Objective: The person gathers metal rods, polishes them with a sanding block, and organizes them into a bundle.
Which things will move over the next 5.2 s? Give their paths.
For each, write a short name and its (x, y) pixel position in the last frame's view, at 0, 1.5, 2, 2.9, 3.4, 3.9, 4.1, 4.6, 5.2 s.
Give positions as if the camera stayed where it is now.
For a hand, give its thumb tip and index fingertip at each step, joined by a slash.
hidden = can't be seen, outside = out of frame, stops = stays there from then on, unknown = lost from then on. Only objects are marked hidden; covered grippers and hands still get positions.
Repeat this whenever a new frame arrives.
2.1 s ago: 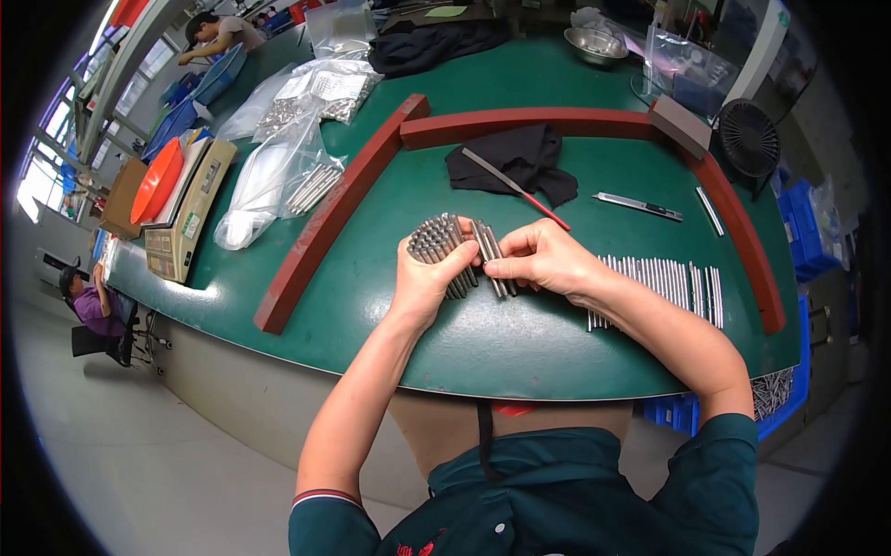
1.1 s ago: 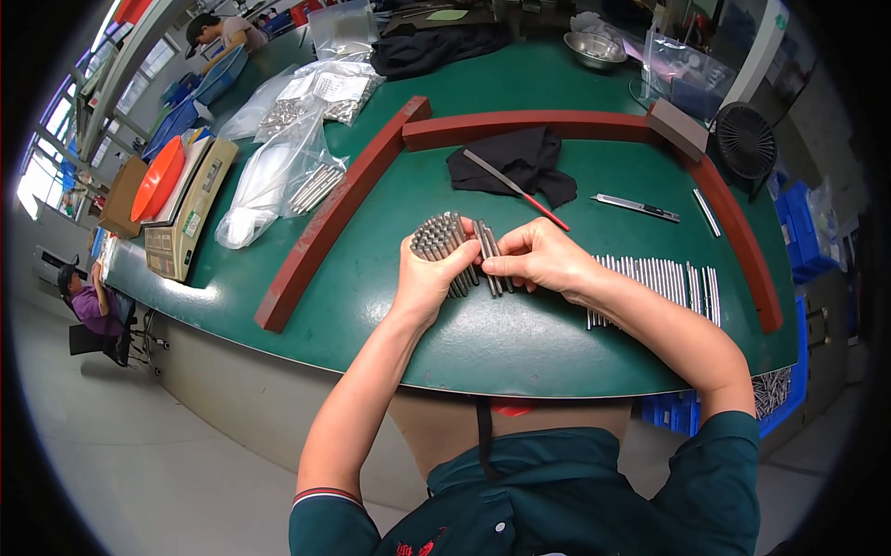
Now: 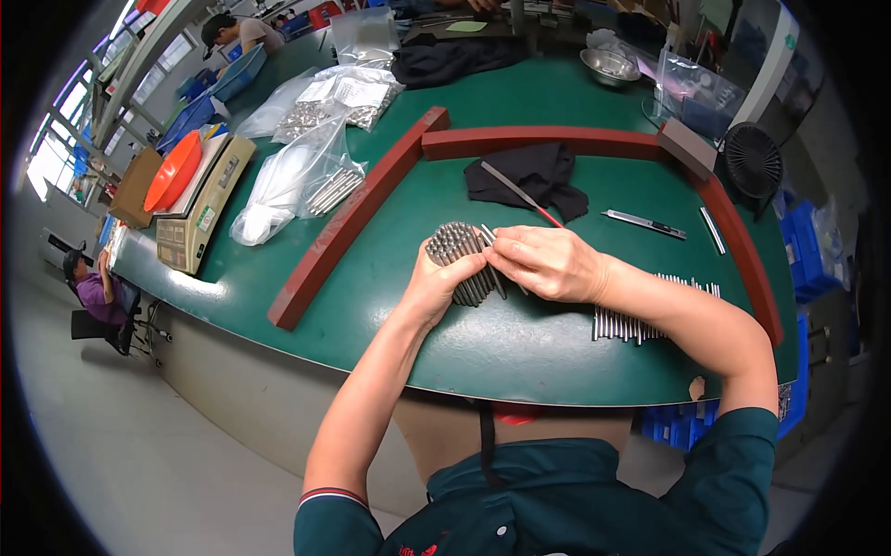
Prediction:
thick bundle of metal rods: (459, 252) (489, 264) stops
flat metal file with red handle: (518, 192) (508, 184) (514, 205) (514, 245) (513, 266) (497, 250) (510, 266) (511, 223) (503, 259)
left hand: (485, 256)/(483, 239) (520, 272)/(509, 261) (517, 268)/(507, 259) (520, 276)/(511, 265) stops
right hand: (513, 274)/(498, 257) (528, 210)/(531, 197) (551, 231)/(554, 229) (563, 311)/(538, 261) (570, 338)/(537, 290) (558, 332)/(523, 279) (565, 341)/(531, 287) (564, 305)/(536, 252) (559, 326)/(525, 277)

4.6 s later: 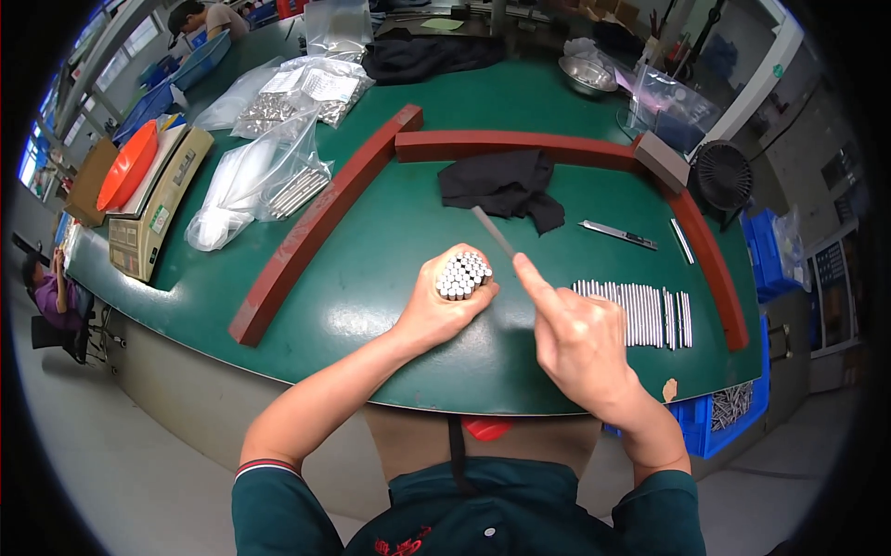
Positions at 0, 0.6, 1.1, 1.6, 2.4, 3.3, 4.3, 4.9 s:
flat metal file with red handle: (498, 236) (488, 273) (477, 252) (477, 265) (487, 277) (467, 276) (479, 285) (474, 286)
right hand: (547, 319)/(523, 267) (541, 339)/(510, 291) (538, 333)/(505, 283) (530, 338)/(499, 286) (544, 349)/(508, 298) (532, 354)/(496, 300) stops

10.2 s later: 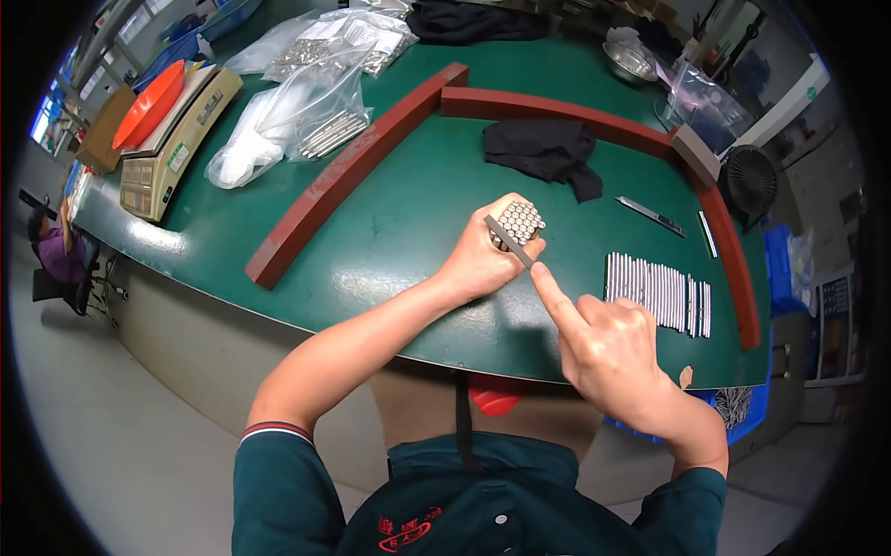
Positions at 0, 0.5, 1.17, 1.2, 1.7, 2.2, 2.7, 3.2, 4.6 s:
thick bundle of metal rods: (517, 224) (524, 222) (506, 228) (506, 228) (504, 238) stops
flat metal file with red handle: (512, 245) (479, 208) (549, 216) (542, 223) (509, 220) (535, 233) (525, 224) (513, 212) (520, 236)
left hand: (543, 244)/(533, 230) (546, 243)/(535, 229) (542, 245)/(538, 229) (541, 245)/(537, 229) (533, 266)/(529, 248) stops
right hand: (572, 320)/(534, 262) (549, 285)/(514, 231) (605, 287)/(589, 234) (600, 292)/(580, 241) (587, 272)/(553, 235) (600, 279)/(563, 245) (597, 274)/(561, 239) (586, 268)/(552, 229) (592, 284)/(557, 251)

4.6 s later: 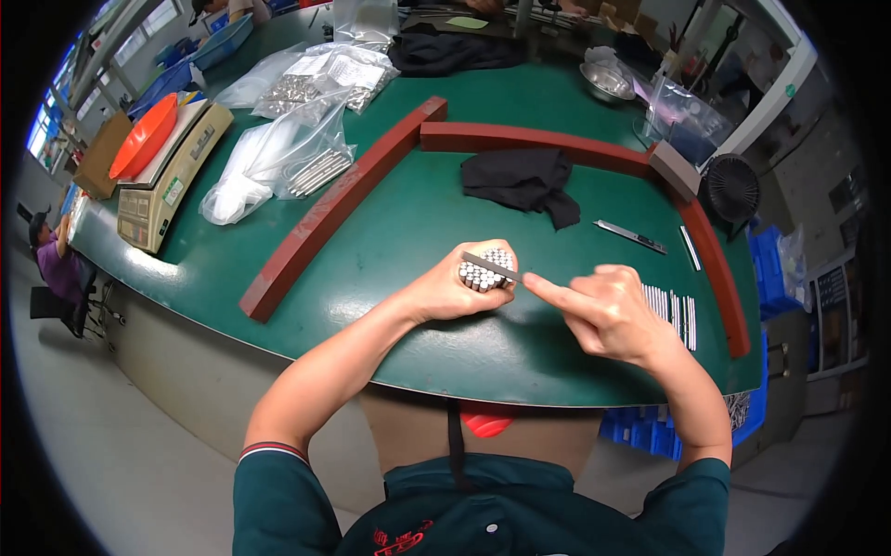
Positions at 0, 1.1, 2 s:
flat metal file with red handle: (497, 268) (499, 276) (544, 249)
right hand: (570, 310)/(533, 282) (563, 319)/(524, 289) (597, 304)/(571, 266)

